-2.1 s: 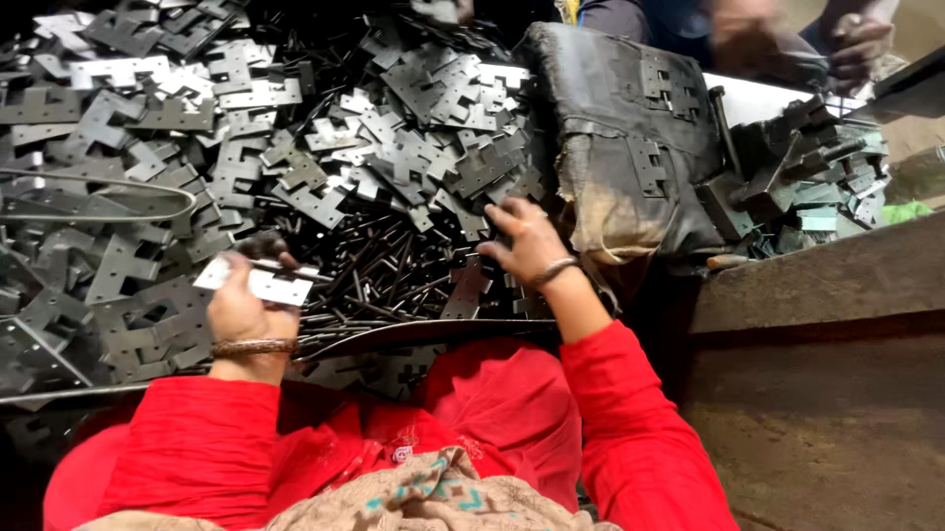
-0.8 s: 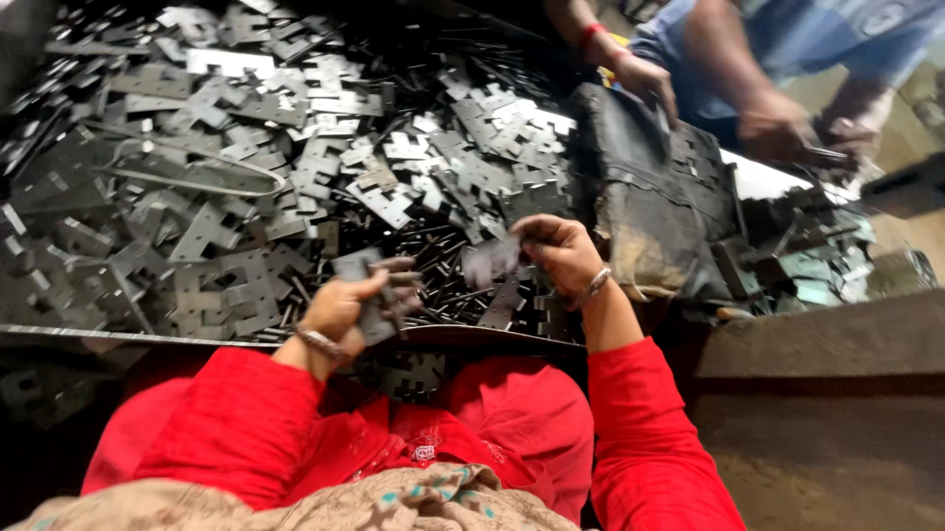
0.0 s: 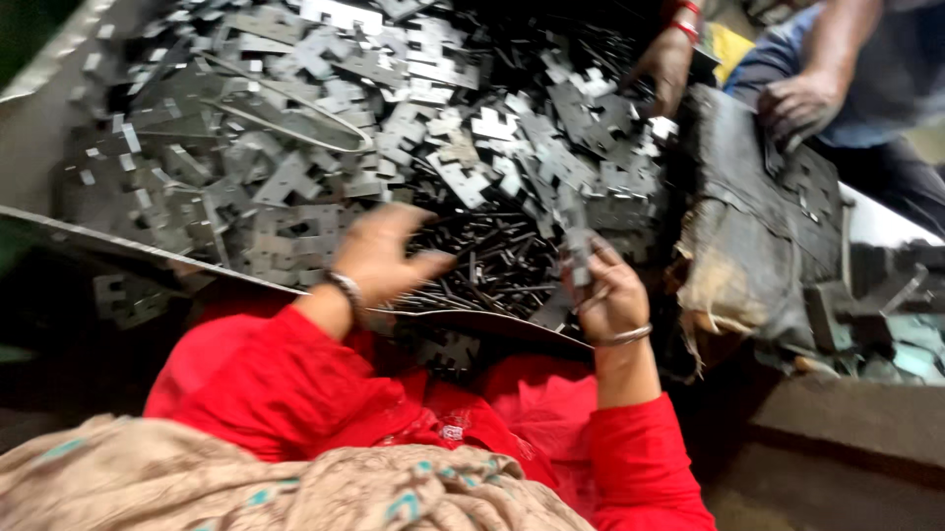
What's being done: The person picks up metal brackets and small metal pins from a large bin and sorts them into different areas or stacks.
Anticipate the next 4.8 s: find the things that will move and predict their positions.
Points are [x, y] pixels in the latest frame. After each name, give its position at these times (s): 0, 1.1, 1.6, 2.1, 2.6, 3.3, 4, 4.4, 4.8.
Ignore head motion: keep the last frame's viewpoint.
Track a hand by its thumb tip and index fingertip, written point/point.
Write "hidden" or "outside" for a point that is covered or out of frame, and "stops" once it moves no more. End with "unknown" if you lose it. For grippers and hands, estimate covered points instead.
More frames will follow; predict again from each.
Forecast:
notched steel hinge leaf: [576, 243] [778, 259] hidden hidden hidden hidden hidden hidden hidden
notched steel hinge leaf: [580, 248] [791, 262] hidden hidden hidden hidden hidden hidden hidden
notched steel hinge leaf: hidden [464, 209] [500, 216] [477, 260] [626, 243] [752, 272] hidden hidden hidden
notched steel hinge leaf: hidden [610, 220] [598, 274] [550, 247] [635, 244] [767, 277] hidden hidden hidden
notched steel hinge leaf: hidden hidden hidden hidden hidden [376, 229] [431, 283] [417, 259] [424, 239]
notched steel hinge leaf: hidden hidden hidden hidden hidden [602, 222] [587, 269] [585, 277] [560, 273]
left hand: [436, 261]/[422, 219] [470, 201]/[478, 177] [488, 212]/[494, 199] [476, 225]/[493, 221] [427, 245]/[401, 205] [386, 255]/[353, 217] [439, 299]/[428, 260] [460, 308]/[453, 290] [457, 271]/[480, 254]
right hand: [595, 259]/[586, 229] [626, 233]/[639, 220] [622, 271]/[633, 260] [545, 261]/[575, 207] [637, 259]/[649, 224] [612, 247]/[640, 203] [598, 282]/[610, 272] [582, 283]/[597, 254] [532, 295]/[521, 282]

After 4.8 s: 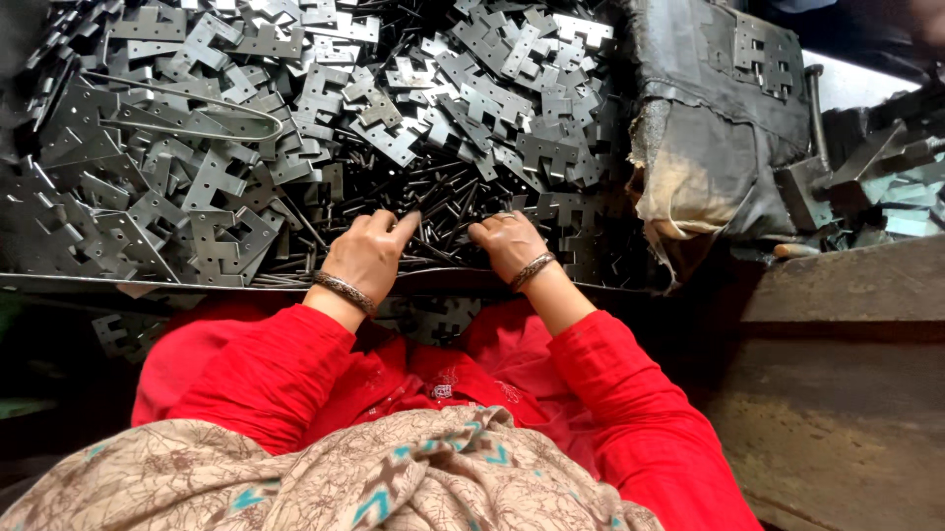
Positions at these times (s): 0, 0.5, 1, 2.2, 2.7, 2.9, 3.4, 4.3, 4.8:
notched steel hinge leaf: [361, 214] [355, 182] [437, 235] [731, 164] [731, 164] [731, 164] hidden hidden hidden
notched steel hinge leaf: [509, 209] [512, 216] [472, 210] [746, 163] [746, 163] [746, 163] hidden hidden hidden
notched steel hinge leaf: hidden hidden hidden [325, 209] [316, 180] [399, 172] [445, 190] [437, 212] [766, 125]
notched steel hinge leaf: hidden hidden hidden hidden hidden [523, 206] [507, 221] [456, 208] [770, 128]
left hand: [395, 239]/[414, 216] [341, 201]/[330, 188] [436, 238]/[453, 221] [323, 226]/[329, 211] [337, 182]/[324, 133] [403, 178]/[407, 164] [427, 189]/[429, 181] [443, 217]/[437, 200] [309, 238]/[280, 209]
right hand: [490, 240]/[474, 230] [525, 258]/[526, 243] [469, 245]/[462, 202] [612, 172]/[615, 146] [521, 213]/[513, 205] [525, 211]/[521, 196] [538, 221]/[546, 205] [476, 236]/[474, 197] [758, 160]/[784, 115]

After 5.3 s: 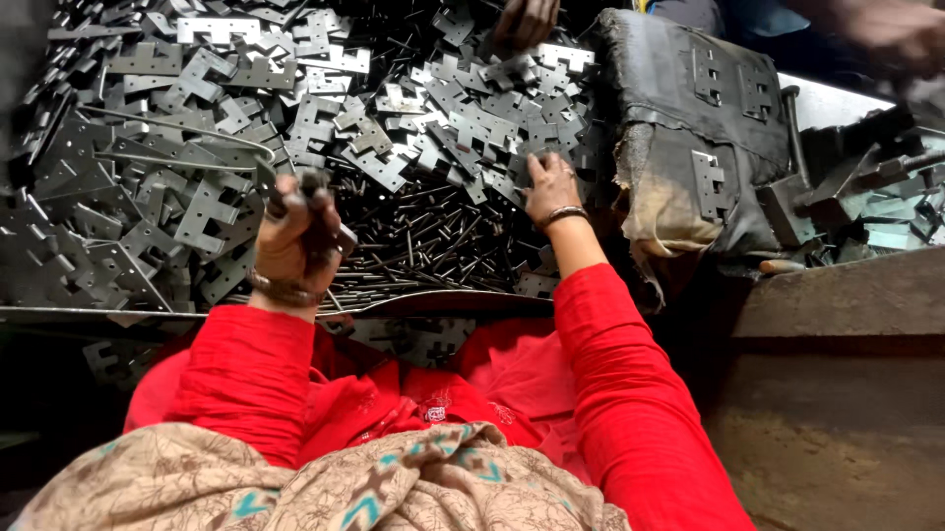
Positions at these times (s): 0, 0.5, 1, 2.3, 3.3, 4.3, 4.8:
notched steel hinge leaf: [307, 199] [425, 229] [410, 253] [697, 191] [697, 191] hidden hidden
notched steel hinge leaf: [532, 167] [552, 190] [421, 254] [710, 190] [710, 190] hidden hidden
notched steel hinge leaf: hidden hidden hidden hidden [332, 210] [311, 257] [414, 212]
notched steel hinge leaf: hidden hidden hidden [502, 169] [542, 227] [471, 217] [426, 210]
left hand: [331, 191]/[330, 176] [422, 219]/[424, 215] [409, 216]/[437, 225] [293, 233]/[292, 224] [329, 195]/[325, 188] [319, 237]/[322, 213] [422, 214]/[424, 204]
right hand: [525, 193]/[533, 149] [547, 193]/[551, 181] [445, 271]/[435, 231] [500, 197]/[502, 169] [559, 204]/[552, 197] [495, 227]/[484, 217] [445, 250]/[442, 208]

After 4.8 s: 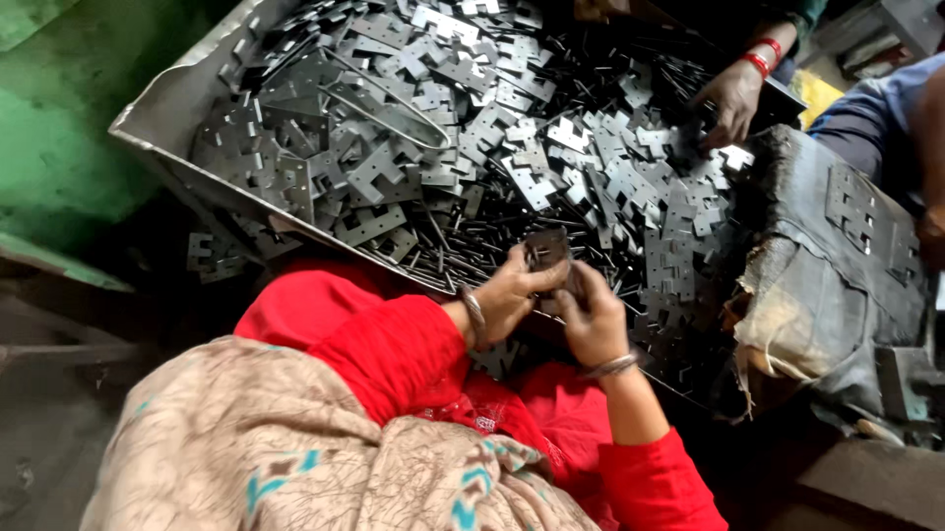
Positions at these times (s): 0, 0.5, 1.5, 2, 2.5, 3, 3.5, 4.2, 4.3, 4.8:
notched steel hinge leaf: [543, 254] [855, 307] hidden hidden hidden hidden hidden hidden hidden hidden
notched steel hinge leaf: [554, 257] [862, 309] hidden hidden hidden hidden hidden hidden hidden hidden
notched steel hinge leaf: hidden hidden [572, 264] [592, 274] [522, 239] [567, 280] [535, 279] [875, 303] [850, 299] [835, 310]
notched steel hinge leaf: hidden hidden [647, 286] [661, 290] [626, 293] [663, 289] [542, 284] [888, 306] [856, 302] [848, 315]
thin metal hinge pin: hidden hidden hidden hidden [503, 240] [536, 293] hidden hidden hidden hidden
left hand: [555, 258]/[550, 251] [382, 208]/[351, 175] [523, 253]/[534, 249] [542, 262]/[548, 258] [483, 208]/[494, 216] [535, 262]/[554, 260] [513, 236]/[561, 266] [442, 189]/[443, 186] [445, 189]/[449, 183] [497, 234]/[494, 230]
right hand: [556, 297]/[568, 260] [825, 337]/[866, 315] [649, 287]/[660, 275] [635, 295]/[641, 284] [589, 299]/[597, 280] [657, 286]/[662, 263] [536, 335]/[534, 289] [860, 330]/[887, 305] [829, 327]/[854, 299] [560, 318]/[561, 272]

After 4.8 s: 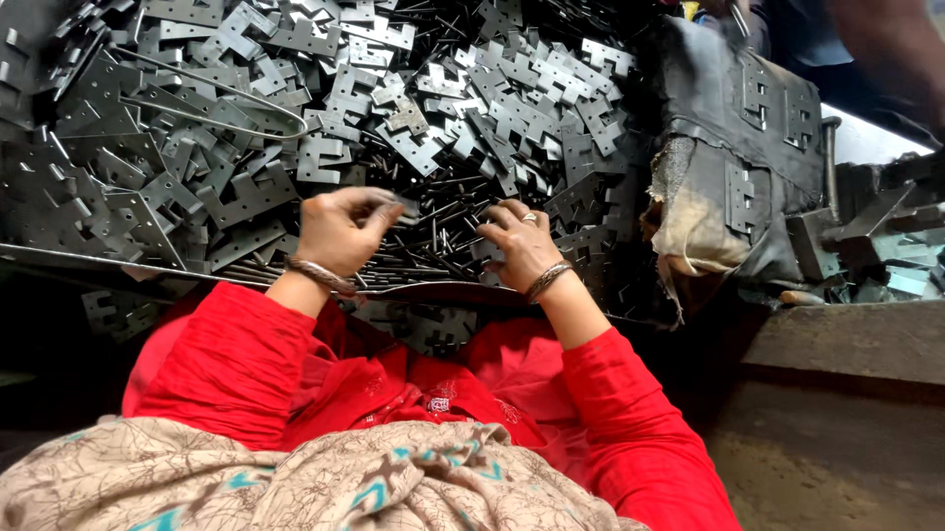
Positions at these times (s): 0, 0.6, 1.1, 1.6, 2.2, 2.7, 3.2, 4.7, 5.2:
notched steel hinge leaf: [387, 205] [363, 159] [365, 159] [458, 251] [777, 160] [747, 205] hidden hidden hidden
notched steel hinge leaf: [487, 251] [524, 263] [595, 221] [467, 253] [785, 160] [761, 205] hidden hidden hidden
notched steel hinge leaf: hidden hidden hidden hidden hidden [436, 225] [441, 223] [755, 155] [745, 193]
notched steel hinge leaf: hidden hidden hidden hidden hidden [582, 144] [576, 171] [764, 155] [758, 193]
left hand: [392, 207]/[389, 203] [390, 167]/[381, 121] [380, 142]/[383, 134] [435, 198]/[474, 213] [326, 178]/[329, 168] [440, 234]/[432, 226] [418, 218]/[419, 216] [297, 208]/[288, 165] [336, 148]/[342, 126]
right hand: [492, 271]/[479, 224] [542, 265]/[536, 253] [599, 247]/[610, 226] [471, 272]/[475, 224] [762, 192]/[797, 147] [567, 161]/[612, 126] [556, 187]/[590, 147] [759, 196]/[779, 154] [615, 203]/[635, 166]

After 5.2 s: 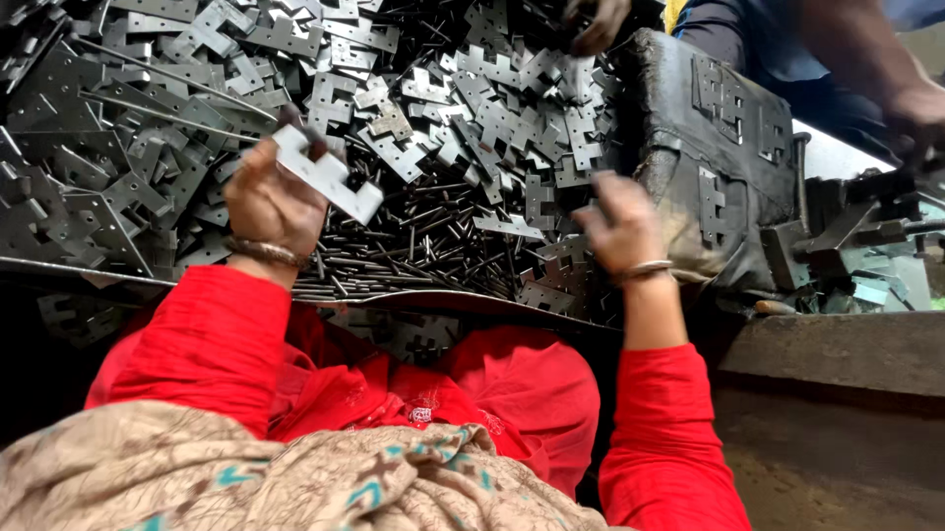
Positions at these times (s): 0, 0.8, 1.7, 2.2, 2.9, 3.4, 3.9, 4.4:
notched steel hinge leaf: [326, 174] [396, 215] [739, 163] [704, 200] [704, 200] hidden hidden hidden
notched steel hinge leaf: [508, 226] [531, 247] [748, 164] [717, 201] [717, 201] hidden hidden hidden
notched steel hinge leaf: hidden hidden hidden [390, 207] [306, 139] [434, 246] [428, 243] [712, 156]
notched steel hinge leaf: hidden hidden hidden hidden [501, 240] [572, 240] [438, 245] [725, 156]
left hand: [316, 151]/[321, 129] [418, 186]/[430, 194] [306, 185]/[306, 160] [375, 168]/[374, 170] [345, 168]/[345, 105] [410, 251]/[419, 237] [406, 206]/[440, 207] [320, 169]/[286, 138]
right hand: [588, 213]/[607, 178] [534, 254]/[534, 233] [729, 198]/[751, 165] [486, 175]/[502, 139] [531, 251]/[520, 235] [573, 262]/[584, 228] [451, 264]/[457, 218] [704, 177]/[730, 142]

